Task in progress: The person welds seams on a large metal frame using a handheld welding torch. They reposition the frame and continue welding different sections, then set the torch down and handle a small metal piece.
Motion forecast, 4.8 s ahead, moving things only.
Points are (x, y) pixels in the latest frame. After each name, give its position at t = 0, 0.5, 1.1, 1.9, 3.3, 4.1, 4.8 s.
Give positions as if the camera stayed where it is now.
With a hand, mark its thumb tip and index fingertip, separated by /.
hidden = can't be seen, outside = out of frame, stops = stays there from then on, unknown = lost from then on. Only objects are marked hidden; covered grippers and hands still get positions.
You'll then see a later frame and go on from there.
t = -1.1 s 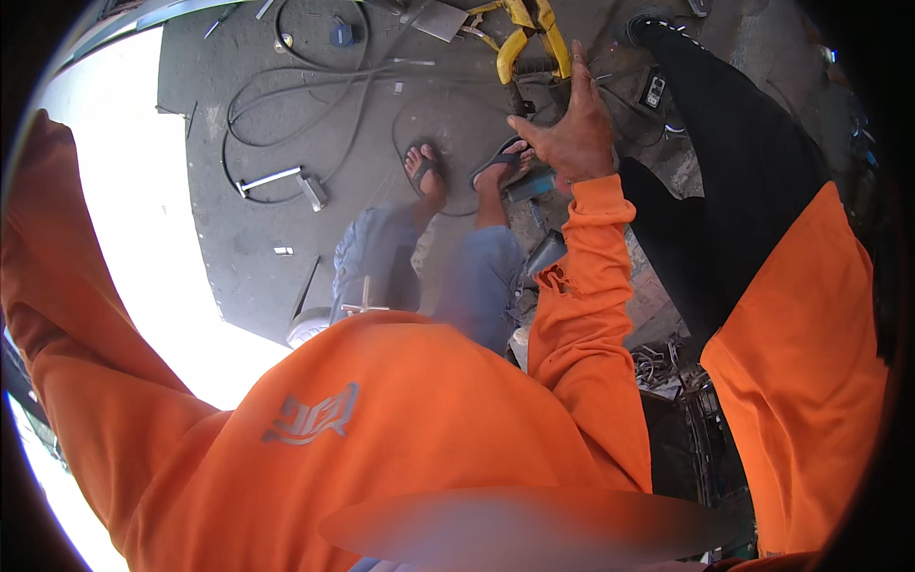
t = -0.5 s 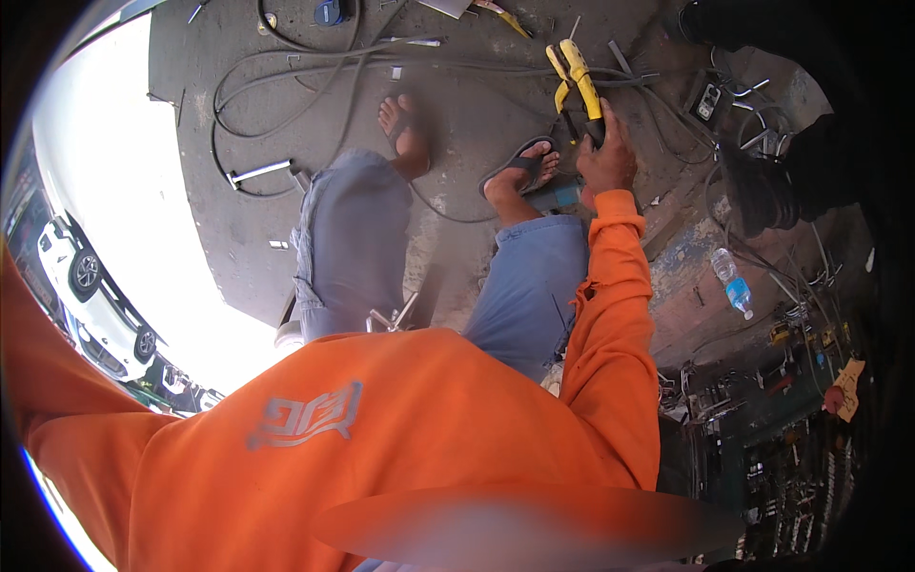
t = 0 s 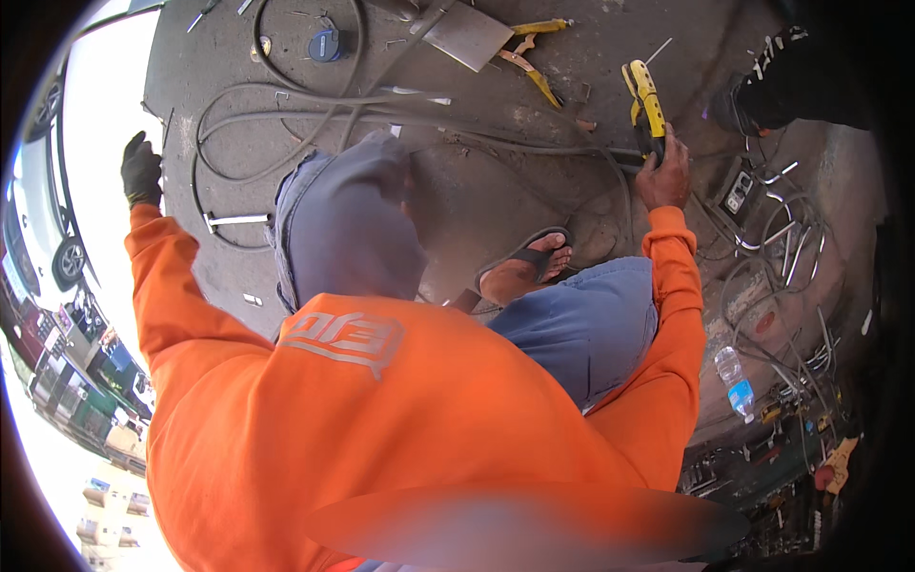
yellow welding electrode holder: (646, 107) (595, 97) (577, 96) (577, 96) (577, 96) (594, 105) (585, 112)
small rectangular metal plate: (465, 34) (465, 34) (466, 31) (455, 34) (489, 36) (480, 53) (480, 53)
left hand: (148, 145)/(150, 133) (310, 87)/(302, 85) (477, 59)/(471, 34) (459, 33)/(452, 12) (464, 80)/(479, 75) (424, 35)/(416, 24) (434, 91)/(423, 78)
right hand: (651, 154)/(666, 122) (605, 132)/(618, 111) (664, 123)/(679, 96) (641, 47)/(650, 17) (492, 79)/(497, 53) (588, 133)/(603, 116) (588, 136)/(604, 125)

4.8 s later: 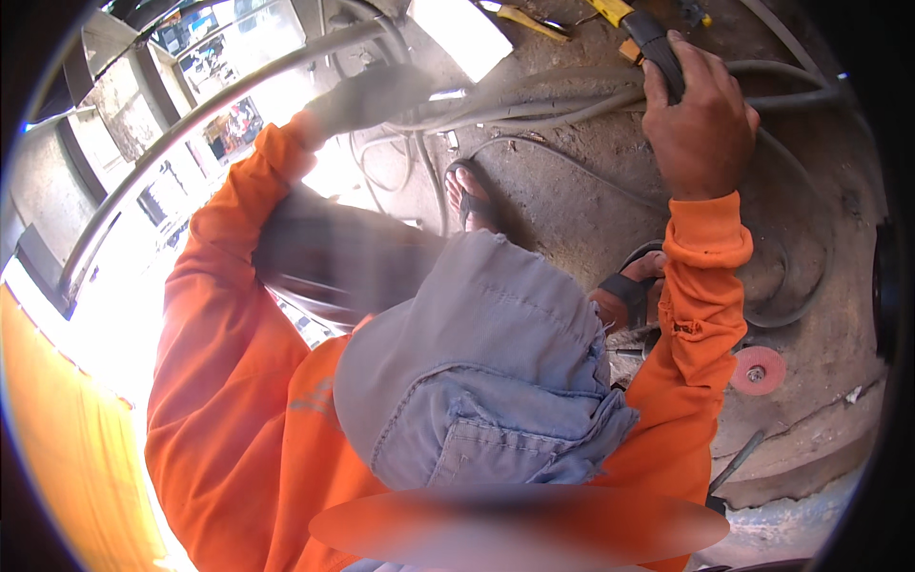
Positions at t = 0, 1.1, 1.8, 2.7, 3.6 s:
yellow welding electrode holder: (636, 26) outside outside stops
left hand: (422, 98)/(429, 82) (446, 24)/outside (435, 66)/(437, 37) unknown
right hand: (654, 65)/(670, 33) (644, 92)/(680, 57) (580, 360)/(568, 306) unknown

